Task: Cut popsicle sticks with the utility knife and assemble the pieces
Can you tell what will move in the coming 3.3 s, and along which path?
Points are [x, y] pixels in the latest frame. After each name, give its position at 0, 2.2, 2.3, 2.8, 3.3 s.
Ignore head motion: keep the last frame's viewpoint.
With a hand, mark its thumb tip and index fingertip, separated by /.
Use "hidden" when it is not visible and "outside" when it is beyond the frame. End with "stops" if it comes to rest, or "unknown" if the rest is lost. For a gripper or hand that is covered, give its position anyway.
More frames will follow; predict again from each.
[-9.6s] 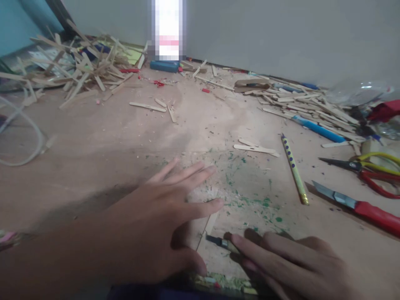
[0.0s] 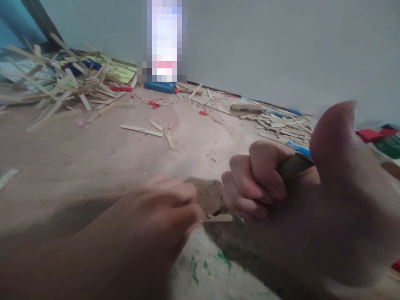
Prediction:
wooden popsicle stick: [214, 218] hidden [204, 223] [210, 220] [208, 222]

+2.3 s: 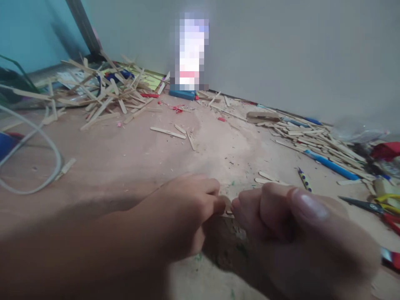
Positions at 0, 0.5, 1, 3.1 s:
wooden popsicle stick: [227, 216] [232, 213] [230, 215] [221, 239]
left hand: [205, 216]/[215, 225] [210, 215]/[216, 227] [209, 210]/[213, 225] [216, 216]/[233, 229]

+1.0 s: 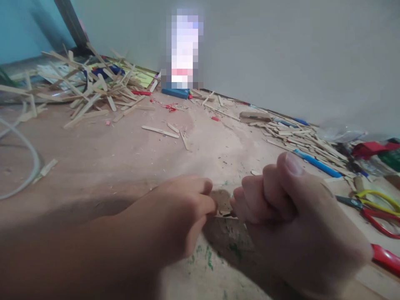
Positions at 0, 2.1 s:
wooden popsicle stick: [223, 216] [213, 241]
left hand: [201, 212]/[206, 226] [209, 218]/[225, 230]

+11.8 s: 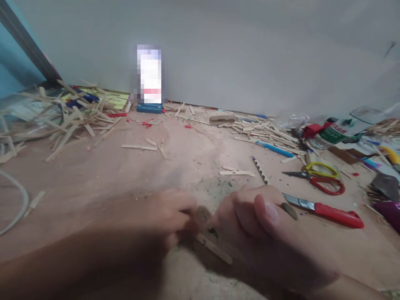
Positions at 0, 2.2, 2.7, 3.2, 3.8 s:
dark-handled craft knife: [288, 209] [191, 243] [188, 245] [247, 258] [256, 256]
right hand: [263, 203]/[268, 251] [209, 198]/[256, 258] [194, 209]/[253, 254] [204, 225]/[242, 273] [221, 219]/[250, 267]

